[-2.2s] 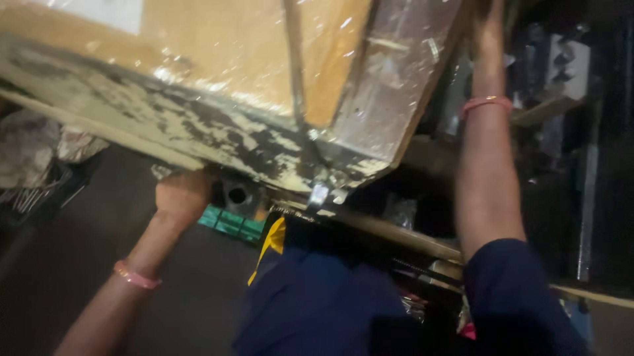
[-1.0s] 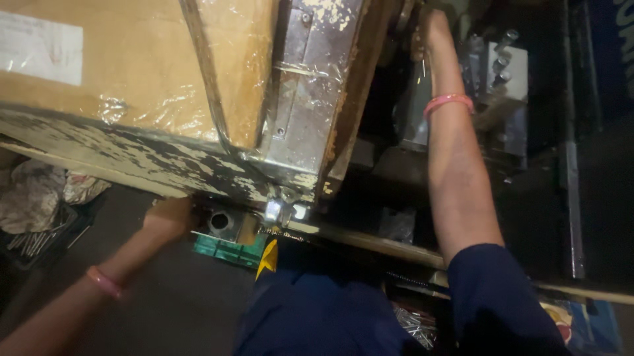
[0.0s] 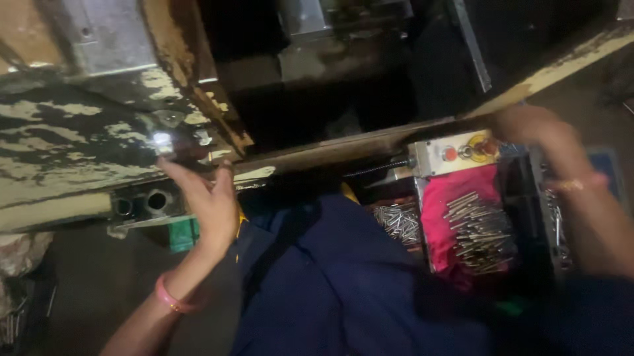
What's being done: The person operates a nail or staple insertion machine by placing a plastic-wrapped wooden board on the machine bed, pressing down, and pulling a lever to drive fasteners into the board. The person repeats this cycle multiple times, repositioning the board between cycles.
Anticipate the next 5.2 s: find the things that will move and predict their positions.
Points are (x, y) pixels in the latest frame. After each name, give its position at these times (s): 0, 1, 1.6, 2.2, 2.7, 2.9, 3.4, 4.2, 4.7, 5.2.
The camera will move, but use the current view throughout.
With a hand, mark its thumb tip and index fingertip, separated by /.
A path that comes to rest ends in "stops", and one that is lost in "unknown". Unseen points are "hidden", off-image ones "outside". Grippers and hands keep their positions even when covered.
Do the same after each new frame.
sliding machine door with peeling paint and plastic-wrapped cardboard cover: (64, 109) (249, 79) (317, 59) (291, 50) stops
left hand: (225, 167)/(161, 157) (387, 133)/(377, 101) (502, 97)/(499, 81) (371, 26)/outside outside outside outside stops
right hand: (495, 130)/(492, 124) (478, 176)/(460, 138) (505, 176)/(492, 138) (479, 1)/outside outside outside outside outside outside outside

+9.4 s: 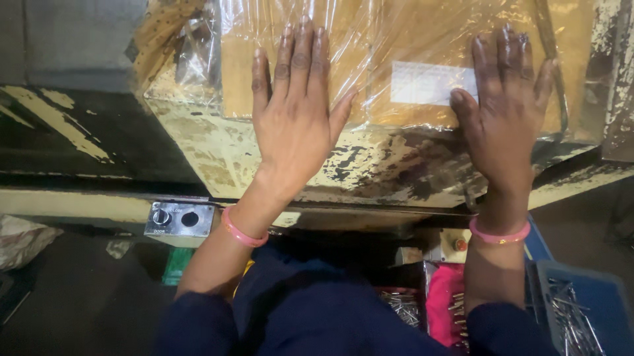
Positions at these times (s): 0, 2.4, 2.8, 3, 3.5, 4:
sliding machine door with peeling paint and plastic-wrapped cardboard cover: (369, 129) (369, 129) (369, 129) (369, 129) (351, 147) (180, 120)
thin steel pin: hidden hidden hidden hidden (488, 238) (415, 203)
left hand: (353, 91)/(314, 32) (506, 187)/(492, 187) (507, 181)/(496, 181) (510, 180)/(500, 180) (512, 158)/(494, 145) (308, 179)/(309, 181)
right hand: (456, 89)/(476, 39) (469, 268)/(466, 260) (472, 266)/(469, 253) (471, 261)/(474, 250) (495, 247)/(495, 240) (424, 203)/(420, 198)

